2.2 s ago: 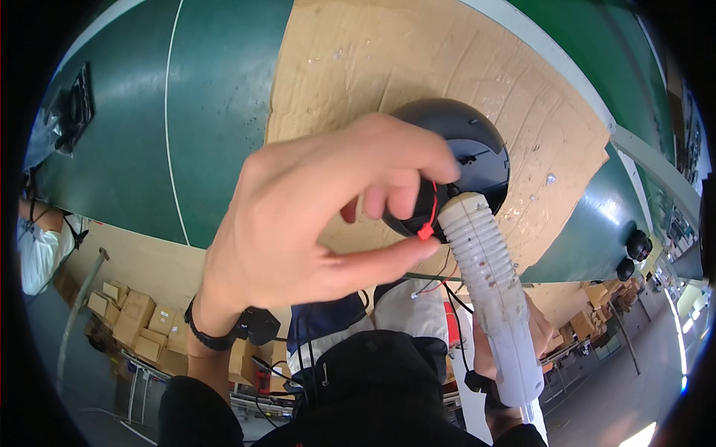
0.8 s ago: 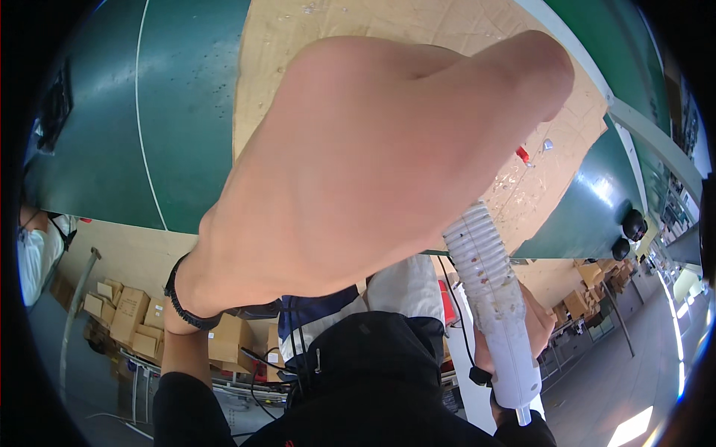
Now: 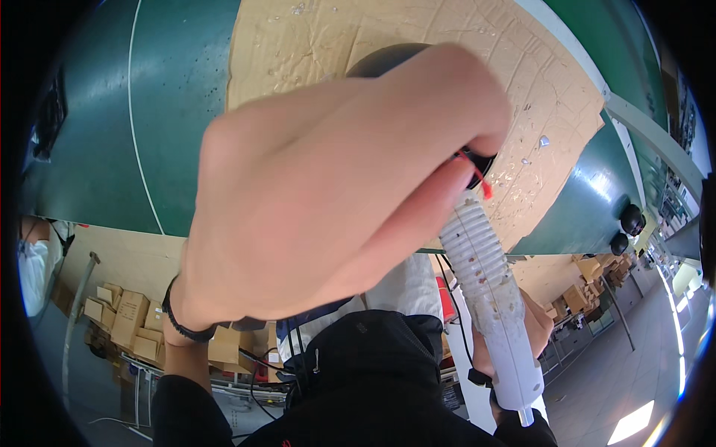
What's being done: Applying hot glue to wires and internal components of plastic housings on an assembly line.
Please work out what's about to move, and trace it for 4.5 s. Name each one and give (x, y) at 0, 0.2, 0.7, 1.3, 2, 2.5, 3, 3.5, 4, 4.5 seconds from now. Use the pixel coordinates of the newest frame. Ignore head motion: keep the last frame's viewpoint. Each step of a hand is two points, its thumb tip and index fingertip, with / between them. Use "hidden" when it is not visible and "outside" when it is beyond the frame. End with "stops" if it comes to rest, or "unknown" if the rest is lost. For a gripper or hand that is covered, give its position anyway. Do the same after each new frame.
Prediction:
white hot glue gun: (496, 304) (495, 298) (502, 296) (506, 298) (477, 295) (474, 293) (519, 266) (527, 308) (484, 324) (537, 298)
round black housing with wires: (420, 117) (414, 125) (414, 124) (411, 125) (417, 122) (419, 121) (405, 122) (546, 183) (585, 220) (613, 246)
left hand: (421, 160)/(452, 155) (385, 232)/(394, 236) (384, 297)/(397, 289) (380, 275)/(385, 277) (340, 195)/(339, 183) (341, 197)/(338, 155) (338, 184)/(383, 47) (475, 203)/(567, 135) (578, 239)/(611, 223) (527, 238)/(527, 229)
right hand: (467, 310)/(484, 295) (473, 309)/(489, 301) (480, 307)/(495, 294) (477, 310)/(494, 291) (454, 307)/(469, 282) (448, 293)/(457, 275) (500, 278)/(485, 259) (520, 310)/(522, 294) (484, 321)/(485, 310) (526, 301)/(526, 287)

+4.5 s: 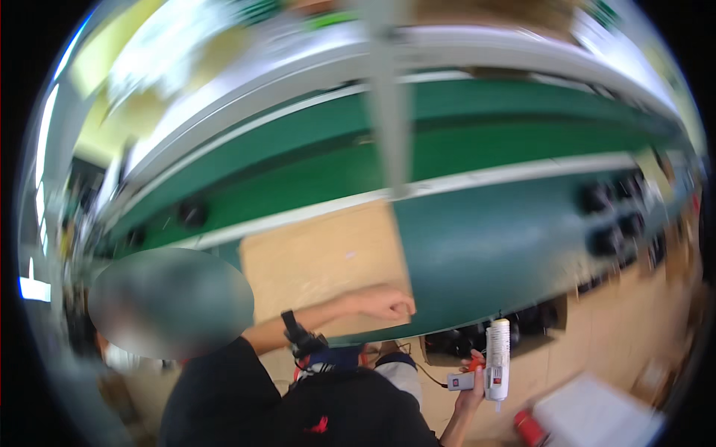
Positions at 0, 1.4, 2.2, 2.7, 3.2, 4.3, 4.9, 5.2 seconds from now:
white hot glue gun: (496, 361) (369, 330) (336, 338) (321, 331) (324, 332) stops
round black housing with wires: (192, 211) (274, 272) (276, 272) (281, 278) (285, 278) (293, 280) (271, 271) (272, 271)
left hand: (399, 316)/(405, 311) (308, 304)/(299, 258) (285, 267)/(283, 265) (281, 264)/(284, 267) (285, 260)/(288, 264) (296, 261)/(295, 262) (268, 276)/(268, 273) (261, 297)/(262, 292)
right hand: (475, 369)/(475, 358) (351, 348)/(353, 337) (330, 350)/(333, 331) (315, 342)/(319, 331) (317, 343)/(322, 331) stops

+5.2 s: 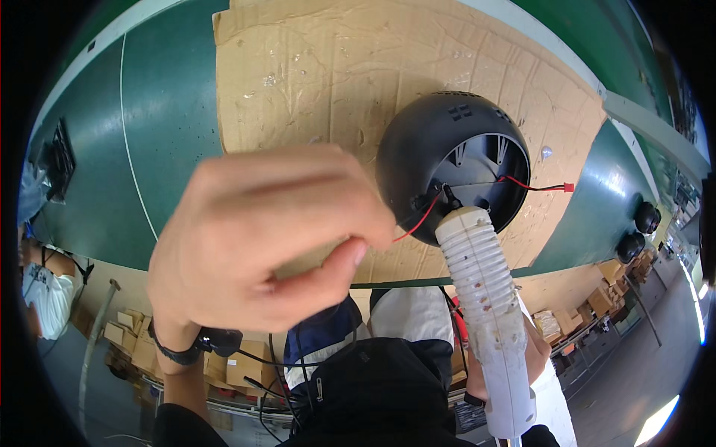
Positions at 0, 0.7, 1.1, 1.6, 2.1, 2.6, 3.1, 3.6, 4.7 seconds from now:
white hot glue gun: (490, 316) (488, 319) (480, 314) (484, 324) (508, 306) (511, 306) (511, 307) (515, 309) (524, 306)
round black housing with wires: (453, 169) (465, 165) (486, 171) (462, 185) (449, 173) (447, 173) (449, 176) (453, 199) (443, 171)
left hand: (335, 242)/(359, 237) (370, 255)/(372, 186) (466, 105)/(474, 71) (517, 195)/(530, 178) (552, 170)/(550, 150) (551, 179)/(547, 160) (555, 178)/(552, 164) (519, 159)/(507, 143) (434, 304)/(466, 257)
right hand: (467, 335)/(484, 318) (464, 339)/(483, 319) (466, 339)/(482, 312) (472, 335)/(488, 311) (490, 328)/(505, 304) (491, 327)/(505, 306) (493, 326)/(507, 309) (493, 329)/(507, 312) (510, 328)/(520, 308)

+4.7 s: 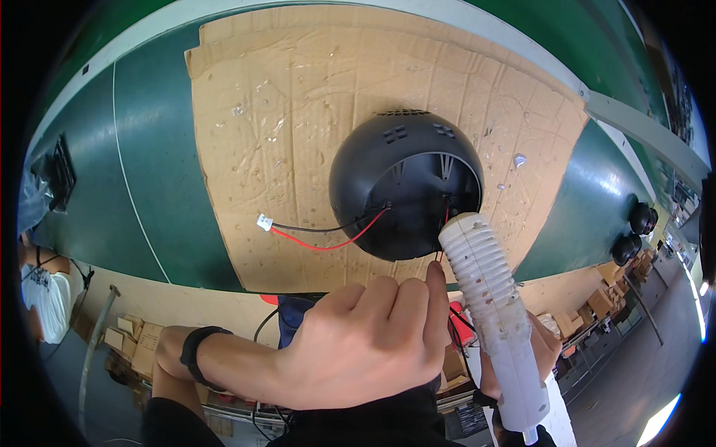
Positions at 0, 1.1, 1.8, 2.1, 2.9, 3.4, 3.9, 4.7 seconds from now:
white hot glue gun: (497, 316) (498, 317) (482, 318) (462, 315) (523, 318) (518, 351) (544, 324) (541, 281)
round black housing with wires: (406, 186) (406, 185) (406, 185) (406, 185) (503, 194) (591, 213) (634, 220) (634, 220)
left hand: (393, 314)/(423, 270) (403, 278)/(438, 238) (220, 222)/(205, 191) (269, 182)/(267, 124) (388, 164)/(381, 72) (582, 204)/(581, 170) (502, 189)/(511, 180) unknown
right hand: (483, 337)/(493, 318) (479, 340)/(496, 313) (461, 329)/(475, 307) (450, 324)/(464, 303) (509, 328)/(518, 312) (512, 354)/(520, 342) (532, 332)/(540, 315) (522, 293)/(528, 277)

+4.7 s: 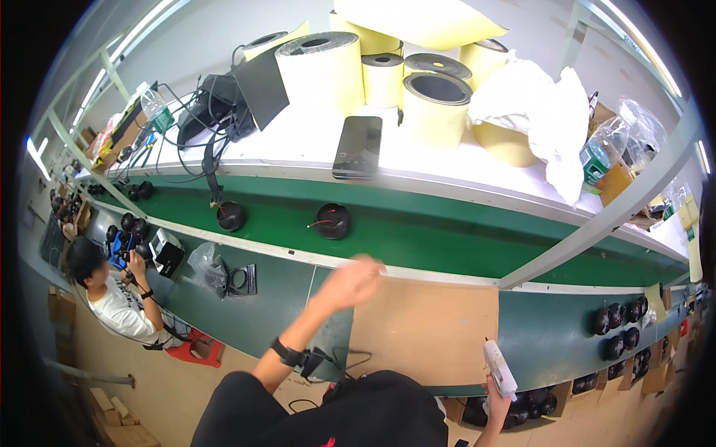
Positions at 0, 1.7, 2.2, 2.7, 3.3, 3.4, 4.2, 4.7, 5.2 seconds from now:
white hot glue gun: (499, 370) (456, 403) (445, 396) (437, 386) stops
round black housing with wires: (332, 221) (426, 335) (425, 322) (403, 329) (400, 331) (401, 333) (401, 333) (402, 336) (404, 339)
left hand: (368, 278)/(372, 272) (391, 338)/(403, 334) (425, 336)/(426, 335) (431, 331)/(427, 333) (430, 328)/(427, 332) (430, 327)/(428, 331) (431, 331)/(429, 335) (411, 344)/(414, 340) (395, 369)/(403, 360)
right hand: (488, 377)/(492, 372) (446, 406)/(451, 399) (439, 400)/(446, 392) (430, 392)/(437, 383) (435, 393)/(441, 386) stops

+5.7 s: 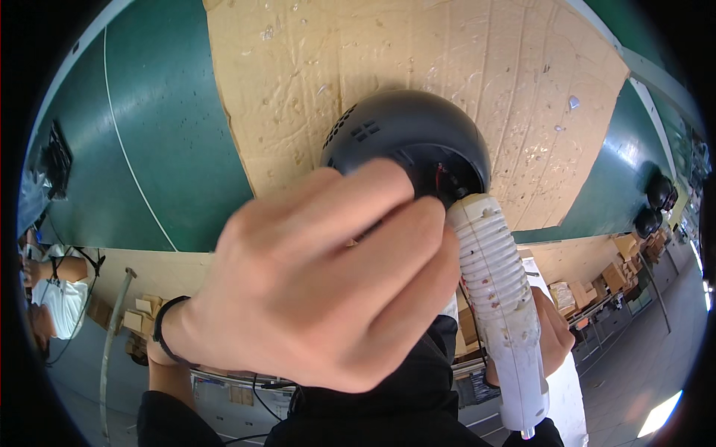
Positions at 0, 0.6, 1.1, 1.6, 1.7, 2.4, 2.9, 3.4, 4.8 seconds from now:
white hot glue gun: (503, 307) (501, 306) (507, 304) (486, 335) (474, 333) (472, 324) (480, 322) (482, 321) (444, 264)
round black housing with wires: (406, 165) (405, 172) (403, 177) (410, 203) (411, 204) (410, 193) (397, 168) (389, 164) (380, 120)
left hand: (390, 261)/(416, 231) (328, 274)/(344, 241) (345, 271)/(355, 251) (394, 155)/(412, 147) (406, 143)/(422, 134) (410, 136)/(425, 122) (356, 210)/(369, 197) (318, 310)/(334, 285) (335, 170)/(367, 42)
right hand: (478, 312)/(503, 303) (478, 318)/(498, 299) (483, 313)/(501, 293) (467, 342)/(484, 324) (459, 339)/(477, 322) (453, 333)/(475, 323) (460, 335)/(481, 324) (463, 334)/(484, 323) (437, 280)/(451, 251)

